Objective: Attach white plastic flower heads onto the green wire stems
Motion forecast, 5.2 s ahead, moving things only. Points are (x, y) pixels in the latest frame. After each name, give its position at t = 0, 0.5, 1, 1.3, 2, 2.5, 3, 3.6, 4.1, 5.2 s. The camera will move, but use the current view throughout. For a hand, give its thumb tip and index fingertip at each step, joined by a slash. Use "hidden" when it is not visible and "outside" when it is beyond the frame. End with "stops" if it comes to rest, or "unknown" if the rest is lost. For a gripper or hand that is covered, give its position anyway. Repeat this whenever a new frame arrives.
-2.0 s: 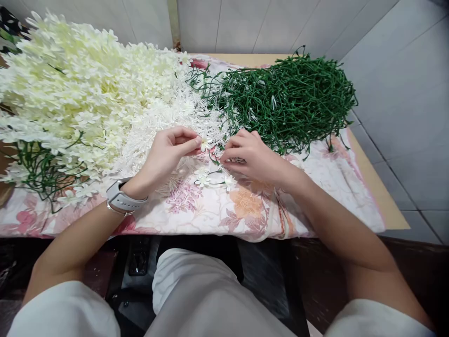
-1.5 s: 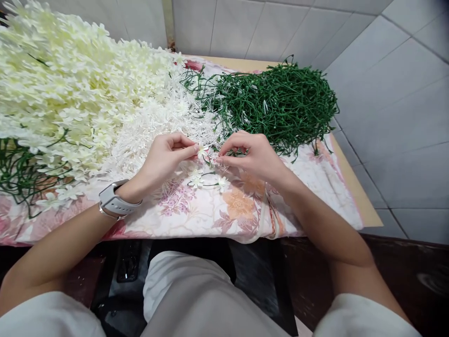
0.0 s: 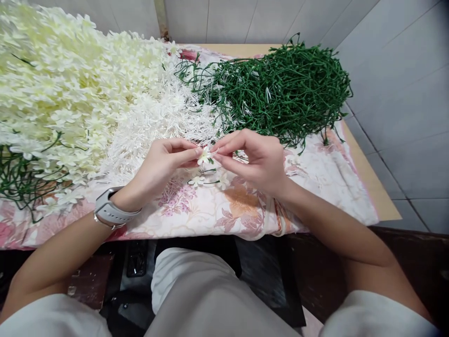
white plastic flower head: (206, 157) (208, 158) (211, 154) (211, 154) (215, 151) (214, 153) (212, 161) (222, 141) (231, 130) (220, 142)
green wire stem with white flowers: (210, 178) (210, 178) (210, 178) (210, 178) (210, 178) (210, 178) (210, 178) (210, 178) (210, 152) (205, 156)
left hand: (207, 149)/(205, 153) (212, 155)/(207, 157) (210, 153)/(201, 130) (213, 155)/(202, 141) (211, 154)/(208, 150) (209, 156)/(210, 158) (208, 162)/(210, 164) (215, 171)/(212, 161) (207, 156)/(205, 159) (203, 165)/(201, 162)
right hand: (217, 157)/(223, 160) (218, 159)/(214, 170) (213, 156)/(221, 144) (211, 158)/(223, 142) (217, 155)/(213, 158) (219, 156)/(214, 162) (218, 159)/(213, 166) (226, 143)/(222, 149) (231, 132)/(232, 135) (223, 145)/(222, 148)

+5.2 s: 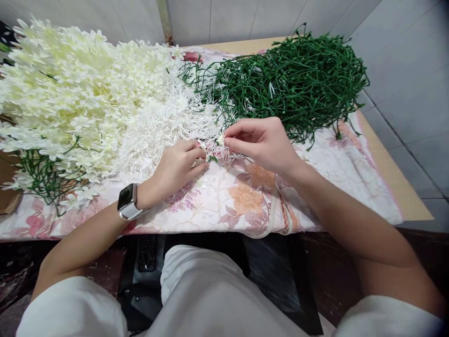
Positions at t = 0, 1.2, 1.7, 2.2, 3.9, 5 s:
white plastic flower head: (221, 139) (219, 144) (215, 147) (212, 151) hidden hidden
left hand: (207, 163)/(204, 160) (206, 150)/(210, 149) (207, 150)/(210, 148) (206, 158)/(211, 158) (134, 150)/(145, 134) (195, 145)/(199, 143)
right hand: (224, 142)/(224, 145) (225, 145)/(220, 152) (222, 147)/(218, 154) (219, 155)/(215, 160) (229, 136)/(222, 144) (221, 147)/(218, 149)

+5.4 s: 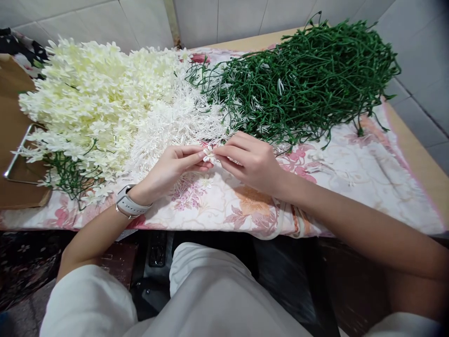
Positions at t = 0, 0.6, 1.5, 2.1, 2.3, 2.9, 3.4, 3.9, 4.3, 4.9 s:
white plastic flower head: (209, 155) (213, 156) (214, 154) (232, 126) (231, 127) (232, 126) (225, 140) (219, 151) (216, 153) (215, 154)
green wire stem: hidden hidden hidden hidden hidden hidden (190, 167) (198, 185) (189, 185) (189, 185)
left hand: (210, 155)/(213, 155) (213, 160)/(214, 155) (209, 156)/(211, 147) (213, 158)/(219, 155) (218, 160)/(219, 158) (204, 162)/(204, 160) (200, 134)/(202, 133) (218, 155)/(214, 158) (215, 156)/(214, 161) (213, 161)/(213, 164)
right hand: (219, 155)/(213, 158) (218, 158)/(217, 163) (221, 153)/(218, 159) (234, 125)/(235, 129) (235, 127)/(234, 130) (235, 127)/(234, 129) (228, 139)/(228, 144) (224, 151)/(222, 157) (224, 154)/(219, 162) (223, 153)/(219, 161)

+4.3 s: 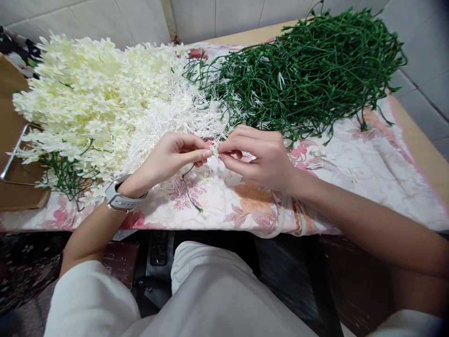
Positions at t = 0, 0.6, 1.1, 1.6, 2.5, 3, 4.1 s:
white plastic flower head: (215, 151) (213, 152) (213, 154) (211, 163) (195, 159) hidden (196, 163)
green wire stem: (187, 184) (187, 184) (190, 186) (190, 194) (171, 183) stops
left hand: (213, 154)/(213, 159) (211, 159)/(212, 162) (212, 160)/(214, 162) (210, 163)/(211, 169) (192, 160)/(195, 159) (210, 161)/(212, 147) (204, 143)/(203, 142)
right hand: (222, 151)/(218, 160) (222, 151)/(217, 159) (222, 154)/(216, 159) (219, 159)/(214, 165) (210, 183)/(214, 186) (212, 155)/(215, 158) (222, 155)/(218, 161)

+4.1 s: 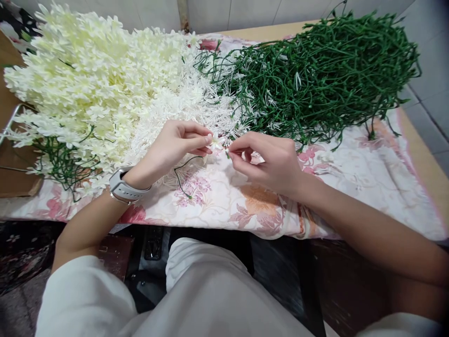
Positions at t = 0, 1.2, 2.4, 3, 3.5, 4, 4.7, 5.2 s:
green wire stem: (177, 173) (177, 173) (177, 173) (190, 173) (217, 152) stops
white plastic flower head: (215, 145) (226, 147) (232, 150) (227, 146) (228, 151) (226, 152) (223, 155) (225, 151)
left hand: (215, 139)/(213, 138) (224, 146)/(224, 131) (231, 154)/(228, 149) (187, 191)/(187, 197) (218, 156)/(219, 153) (219, 156)/(221, 156) stops

